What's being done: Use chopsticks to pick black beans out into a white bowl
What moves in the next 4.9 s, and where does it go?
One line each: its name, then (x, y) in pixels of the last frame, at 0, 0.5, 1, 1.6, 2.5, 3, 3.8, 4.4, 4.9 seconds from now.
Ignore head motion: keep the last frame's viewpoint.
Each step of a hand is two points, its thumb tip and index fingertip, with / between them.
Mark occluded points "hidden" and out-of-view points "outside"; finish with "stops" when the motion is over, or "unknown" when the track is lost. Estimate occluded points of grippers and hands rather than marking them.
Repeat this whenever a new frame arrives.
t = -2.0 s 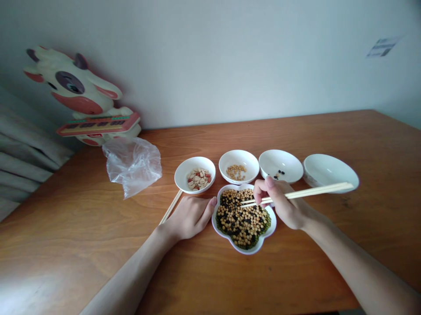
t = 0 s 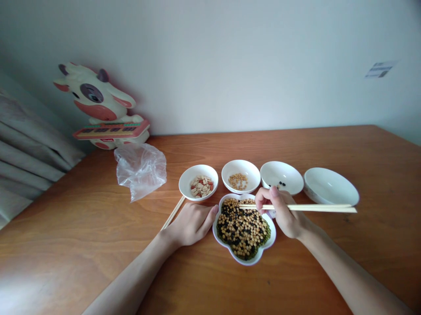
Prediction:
pair of wooden chopsticks: (292, 207) (290, 212) (291, 212) (309, 212) (291, 215) (292, 215) (319, 202) (282, 218) (297, 214)
right hand: (273, 189)/(263, 214) (267, 196)/(261, 217) (271, 195)/(261, 219) (299, 186)/(271, 210) (268, 198)/(260, 221) (266, 199)/(260, 221) (316, 178)/(285, 201) (261, 197)/(253, 222) (285, 192)/(264, 218)

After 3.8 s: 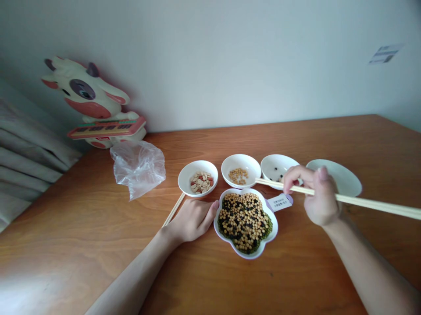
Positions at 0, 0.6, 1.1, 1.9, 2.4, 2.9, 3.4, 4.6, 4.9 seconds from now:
pair of wooden chopsticks: (322, 194) (284, 211) (300, 207) (285, 222) (284, 222) (331, 186) (302, 197) (323, 198) (301, 210)
right hand: (319, 169)/(287, 194) (262, 191)/(254, 216) (287, 184)/(265, 212) (256, 200)/(251, 220) (256, 200)/(249, 220) (317, 161)/(295, 175) (272, 181)/(268, 211) (313, 173)/(291, 202) (276, 197)/(270, 223)

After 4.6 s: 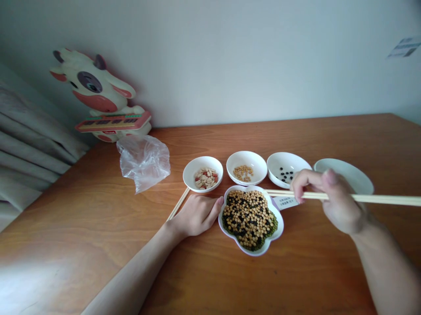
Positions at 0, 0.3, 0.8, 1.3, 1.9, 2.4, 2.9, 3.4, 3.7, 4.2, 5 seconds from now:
pair of wooden chopsticks: (334, 197) (310, 209) (302, 206) (350, 180) (301, 213) (299, 215) (297, 222) (297, 221) (311, 214) (345, 189) (326, 202)
right hand: (325, 171)/(299, 200) (285, 195)/(277, 221) (273, 191)/(269, 220) (346, 153)/(313, 174) (270, 197)/(265, 222) (270, 198)/(264, 223) (266, 206)/(263, 226) (267, 206)/(262, 226) (284, 196)/(271, 220) (342, 163)/(308, 188) (287, 188)/(288, 213)

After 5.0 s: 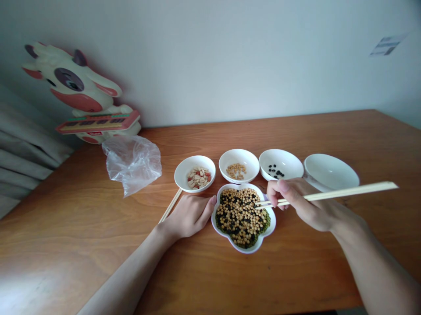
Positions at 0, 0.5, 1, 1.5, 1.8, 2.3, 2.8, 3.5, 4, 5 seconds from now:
pair of wooden chopsticks: (315, 196) (317, 194) (335, 178) (279, 217) (276, 217) (283, 217) (322, 185) (285, 210) stops
right hand: (278, 185)/(280, 209) (284, 180)/(280, 207) (327, 150)/(296, 169) (246, 197)/(245, 211) (244, 197)/(244, 210) (253, 196)/(249, 212) (314, 157)/(287, 173) (257, 190)/(252, 213) stops

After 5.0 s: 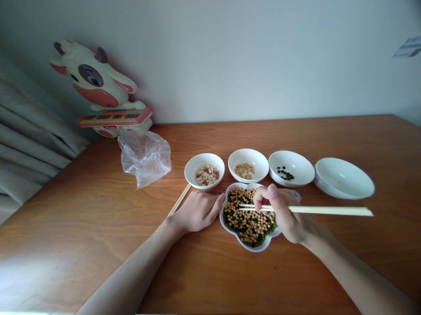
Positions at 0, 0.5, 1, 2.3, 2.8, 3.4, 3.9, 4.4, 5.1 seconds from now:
pair of wooden chopsticks: (297, 209) (342, 189) (307, 216) (349, 185) (299, 215) (283, 203) (285, 207) (316, 210) (291, 216)
right hand: (269, 189)/(262, 214) (348, 162)/(302, 180) (277, 192)/(264, 213) (337, 158)/(307, 172) (270, 189)/(257, 212) (260, 181)/(250, 207) (262, 184)/(251, 208) (306, 187)/(274, 207) (263, 195)/(254, 213)

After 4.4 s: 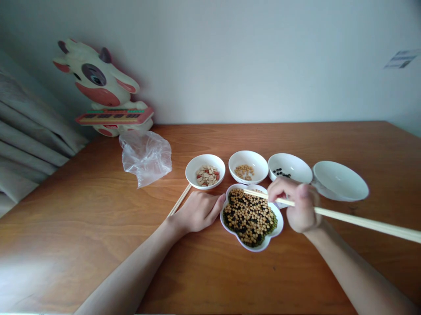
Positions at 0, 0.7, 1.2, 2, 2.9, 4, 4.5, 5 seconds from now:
pair of wooden chopsticks: (314, 210) (291, 216) (294, 216) (300, 209) (298, 216) (297, 221) (296, 223) (332, 202)
right hand: (306, 188)/(274, 207) (264, 195)/(254, 214) (266, 196)/(258, 214) (274, 190)/(266, 212) (269, 196)/(263, 216) (268, 203)/(262, 220) (267, 206)/(261, 222) (337, 180)/(292, 198)

